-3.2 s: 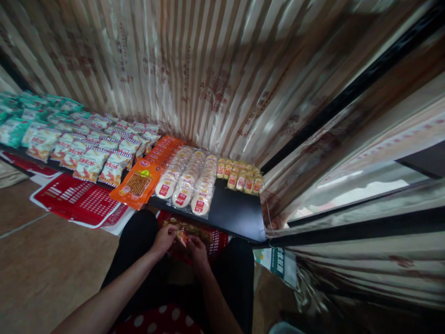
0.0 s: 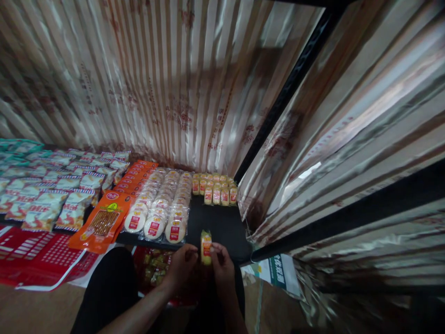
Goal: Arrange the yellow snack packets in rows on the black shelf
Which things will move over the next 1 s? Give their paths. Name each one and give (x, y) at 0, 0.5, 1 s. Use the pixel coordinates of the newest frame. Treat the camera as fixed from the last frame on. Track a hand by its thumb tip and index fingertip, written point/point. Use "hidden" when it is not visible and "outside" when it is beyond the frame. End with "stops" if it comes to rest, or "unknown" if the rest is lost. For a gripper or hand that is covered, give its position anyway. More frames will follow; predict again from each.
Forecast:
yellow snack packet with red label: (206, 249) (204, 235) (205, 222)
left hand: (195, 254)/(197, 252) (198, 248)/(202, 242) (201, 237)/(204, 228)
right hand: (212, 248)/(211, 247) (208, 240)/(209, 234) (209, 229)/(209, 226)

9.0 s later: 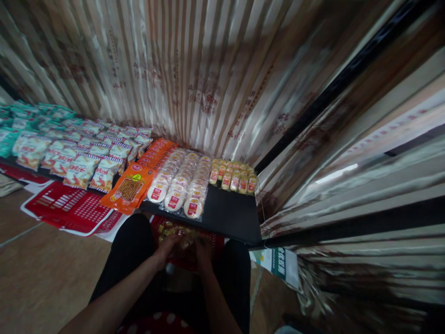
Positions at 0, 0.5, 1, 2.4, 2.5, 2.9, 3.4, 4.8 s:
yellow snack packet with red label: (186, 241) (183, 242) (182, 241) (188, 246) (189, 248) (194, 251) (208, 233) (223, 186)
left hand: (182, 237)/(183, 239) (177, 237)/(178, 236) (174, 240)/(176, 236) (179, 253)/(181, 249) (182, 255)/(183, 254) (194, 259)/(192, 255) (209, 244)/(209, 241) unknown
right hand: (196, 236)/(194, 237) (193, 244)/(194, 241) (191, 247)/(192, 243) (200, 242)/(195, 240) (199, 241)/(196, 239) (201, 241)/(199, 240) (215, 235)/(213, 228) (227, 193)/(226, 188)

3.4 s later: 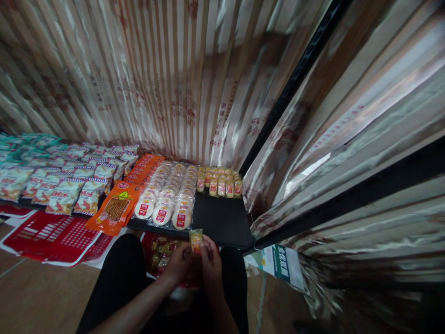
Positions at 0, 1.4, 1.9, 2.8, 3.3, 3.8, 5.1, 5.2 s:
yellow snack packet with red label: (196, 243) (210, 192) (208, 189) (209, 187) stops
right hand: (202, 244)/(201, 237) (213, 199)/(212, 195) (209, 196)/(210, 192) (211, 195)/(212, 189) (210, 191)/(210, 191) (216, 194)/(214, 192) (220, 195)/(218, 194) (220, 195)/(218, 194)

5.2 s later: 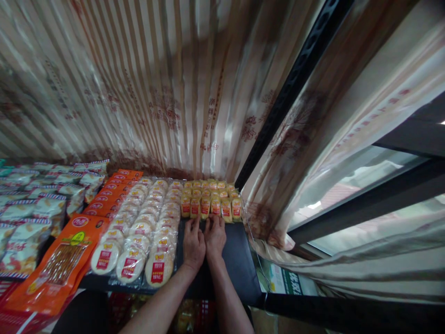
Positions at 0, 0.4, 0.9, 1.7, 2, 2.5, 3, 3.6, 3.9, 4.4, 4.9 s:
right hand: (211, 220)/(209, 217) (211, 220)/(209, 218) (210, 221)/(209, 217) (207, 216)/(209, 215) (210, 216)/(210, 217) (213, 216)/(212, 217) (218, 217)/(219, 213) (221, 216)/(227, 204) (225, 215)/(235, 206) (222, 215)/(235, 206) (219, 215)/(233, 204)

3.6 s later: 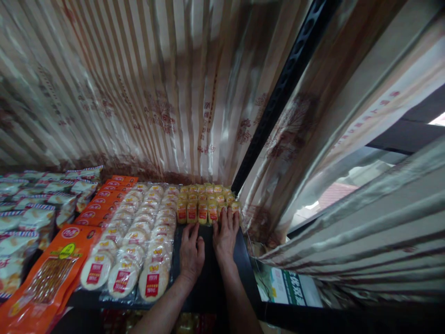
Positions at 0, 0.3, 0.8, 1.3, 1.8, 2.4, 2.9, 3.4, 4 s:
left hand: (198, 237)/(199, 223) (198, 238)/(199, 223) (198, 238)/(200, 224) (198, 239)/(200, 224) (200, 243)/(206, 228) (212, 215)/(211, 200) (199, 213)/(194, 199) (207, 238)/(205, 217) outside/(203, 301)
right hand: (218, 221)/(224, 209) (222, 220)/(233, 210) (219, 220)/(232, 210) (216, 221)/(230, 209) (217, 221)/(231, 209) (218, 221)/(230, 209) (217, 221)/(230, 209) (217, 224)/(231, 212) (206, 291)/(211, 268)

